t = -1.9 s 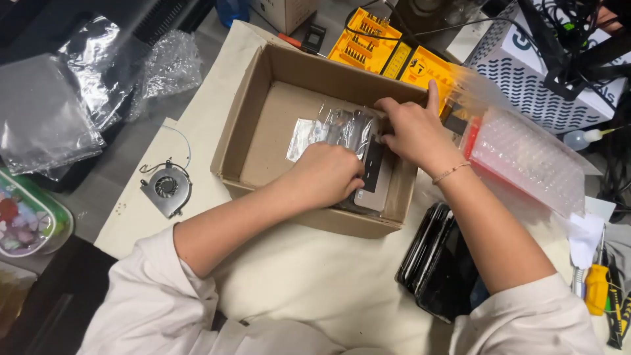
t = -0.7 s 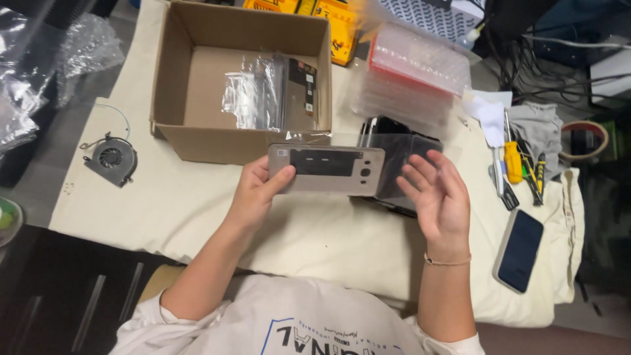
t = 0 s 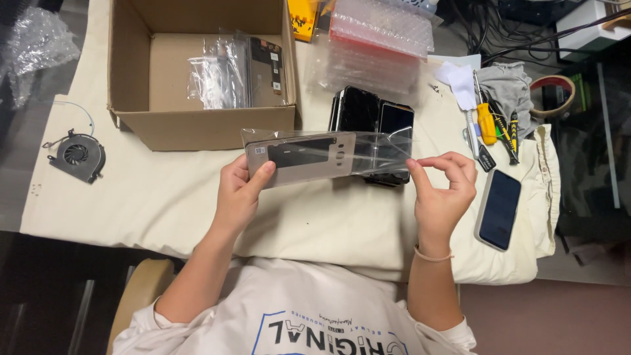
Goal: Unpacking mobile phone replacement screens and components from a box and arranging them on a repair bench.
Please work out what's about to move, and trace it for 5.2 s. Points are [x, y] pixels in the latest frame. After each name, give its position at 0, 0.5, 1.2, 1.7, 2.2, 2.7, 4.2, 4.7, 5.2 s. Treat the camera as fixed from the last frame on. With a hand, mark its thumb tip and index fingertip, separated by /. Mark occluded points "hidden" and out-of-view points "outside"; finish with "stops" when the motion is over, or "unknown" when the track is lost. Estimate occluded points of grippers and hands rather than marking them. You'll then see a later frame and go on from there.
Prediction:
phone back cover, blue-grey outside and beige inside: [301, 160] [312, 179] [319, 189] [336, 186] [344, 172] [339, 176] [384, 180] [399, 198] [360, 218]
clear plastic sleeve: [328, 157] [340, 178] [329, 186] [325, 181] [323, 163] [309, 168] [270, 163] [225, 160] [228, 173]
left hand: [271, 158]/[276, 161] [277, 175]/[282, 175] [290, 182]/[294, 181] [270, 178]/[279, 168] [270, 206]/[302, 172] [296, 187]/[300, 169] [267, 182]/[275, 160] [222, 183]/[226, 156] [227, 197]/[232, 171]
right hand: [410, 159]/[422, 160] [415, 191]/[402, 180] [363, 201]/[368, 194] [382, 195]/[386, 185] [392, 184]/[394, 178] [383, 184]/[387, 177] [422, 184]/[423, 177] [434, 205]/[436, 198] [393, 222]/[392, 218]

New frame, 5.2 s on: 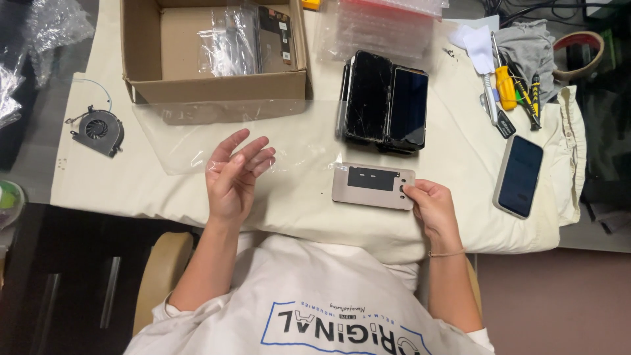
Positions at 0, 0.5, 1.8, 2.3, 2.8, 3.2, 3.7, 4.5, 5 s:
phone back cover, blue-grey outside and beige inside: [373, 186] [368, 183] [368, 183] [368, 183] [368, 183] [367, 179] [365, 180] [394, 121] [371, 87]
clear plastic sleeve: [240, 137] [296, 138] [393, 8] [385, 23] [377, 22] stops
left hand: [240, 157]/[244, 132] [280, 160]/[290, 134] [326, 10]/[324, 9] [319, 30]/[314, 31] [332, 34]/outside [319, 155]/[320, 156] [328, 166]/[331, 157] [375, 166]/[384, 157] [384, 127]/[387, 123]
right hand: [407, 188]/[406, 186] [412, 166]/[412, 161] [467, 22]/[467, 21] [441, 41]/[443, 38] [462, 60]/[471, 61] [404, 170]/[404, 171] [400, 181]/[408, 171] [466, 97]/[444, 98] [390, 61]/[387, 55]

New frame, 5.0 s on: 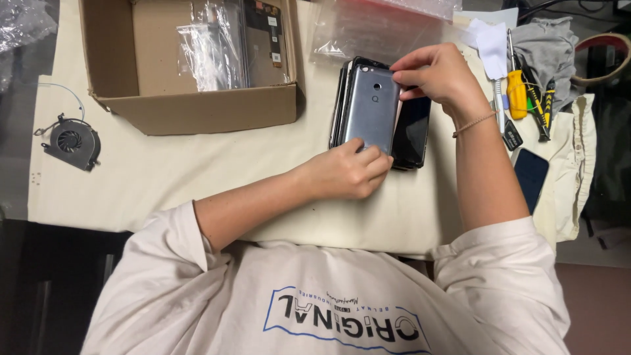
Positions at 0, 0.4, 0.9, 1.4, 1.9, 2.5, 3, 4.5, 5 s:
black phone screen with flex cable: [265, 43] [265, 43] [265, 43] [265, 43] [265, 43] [271, 54] [269, 45] [339, 122] [346, 136]
clear plastic sleeve: hidden hidden hidden hidden [227, 28] [245, 40] [242, 31] [312, 122] [340, 156]
left hand: [383, 164]/[387, 158] [383, 146]/[377, 150] [380, 145]/[378, 147] [345, 152]/[341, 139] [157, 46]/[157, 33] [242, 119]/[239, 107] [245, 136]/[241, 121] [274, 154]/[268, 113] [324, 174]/[317, 178]
right hand: [394, 78]/[391, 72] [392, 70]/[386, 63] [392, 69]/[386, 64] [434, 71]/[438, 63] [424, 75]/[432, 53] [267, 10]/[265, 11] [266, 1]/outside [374, 134]/[383, 118] [352, 188]/[381, 161]

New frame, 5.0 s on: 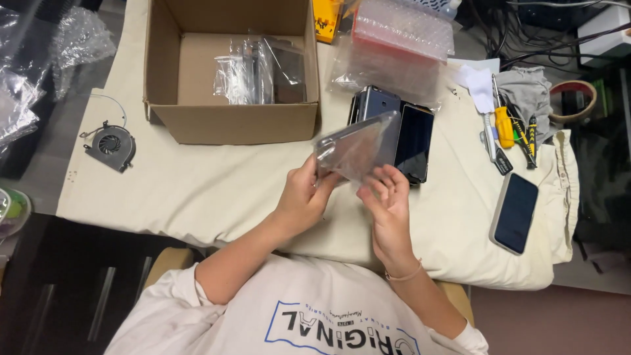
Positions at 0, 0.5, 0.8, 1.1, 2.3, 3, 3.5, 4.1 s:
black phone screen with flex cable: [357, 146] [331, 217] [335, 194] [329, 192] [337, 201] [339, 206] stops
clear plastic sleeve: [357, 150] [355, 209] [355, 195] [351, 192] [354, 203] [355, 207] [357, 208] [346, 205]
left hand: [339, 171]/[333, 175] [325, 221]/[343, 206] [293, 184]/[304, 183] [289, 187]/[301, 175] [293, 199]/[303, 183] [298, 202]/[310, 183] [303, 199]/[313, 184] [293, 182]/[309, 176]
right hand: [361, 189]/[386, 168] [420, 190]/[426, 186] [423, 205]/[435, 197] [426, 207]/[425, 205] [426, 224]/[411, 210] [396, 225]/[393, 220] [390, 230]/[387, 220] [384, 213]/[387, 216]

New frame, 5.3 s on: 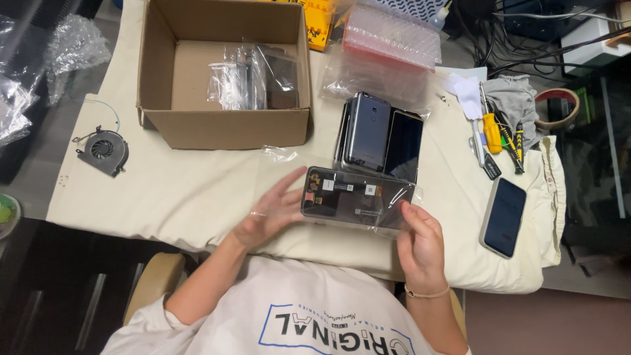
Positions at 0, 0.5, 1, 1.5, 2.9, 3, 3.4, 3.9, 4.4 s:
black phone screen with flex cable: [357, 199] [349, 198] [356, 200] [367, 199] [384, 206] [378, 210] [369, 227] [364, 214] [361, 212]
clear plastic sleeve: [337, 192] [321, 189] [311, 188] [300, 181] [230, 173] [227, 173] [231, 177] [237, 179] [248, 179]
left hand: [236, 230]/[307, 170] [308, 206]/[315, 187] [299, 203]/[307, 174] [292, 197]/[303, 168] [229, 187]/[234, 153] [230, 190]/[235, 156] [232, 194]/[237, 160] [237, 197]/[243, 163] [257, 197]/[264, 165]
right hand: [408, 203]/[399, 204] [395, 202]/[389, 199] [401, 217]/[398, 208] [411, 214]/[407, 203] [420, 223]/[422, 209] [411, 226]/[413, 214] [397, 237]/[403, 227] [396, 225]/[404, 209] [397, 221]/[408, 203]

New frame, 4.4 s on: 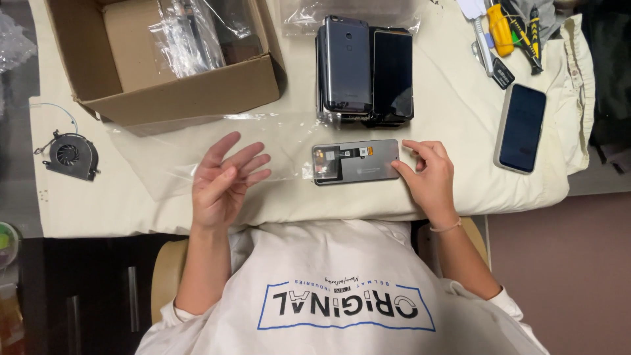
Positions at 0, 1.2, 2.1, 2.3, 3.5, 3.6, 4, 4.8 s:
black phone screen with flex cable: [356, 162] [351, 154] [351, 154] [351, 154] [356, 150] [359, 155] [388, 178] [398, 61]
clear plastic sleeve: [217, 155] outside outside outside hidden hidden hidden hidden
left hand: [232, 173]/[231, 135] outside outside outside [311, 153]/[313, 139] [310, 161]/[311, 149] [360, 223]/[367, 216] [421, 103]/[421, 105]
right hand: [396, 163]/[406, 141] outside outside outside [403, 151]/[409, 143] [404, 161]/[410, 153] [440, 171]/[441, 167] [418, 20]/[420, 19]

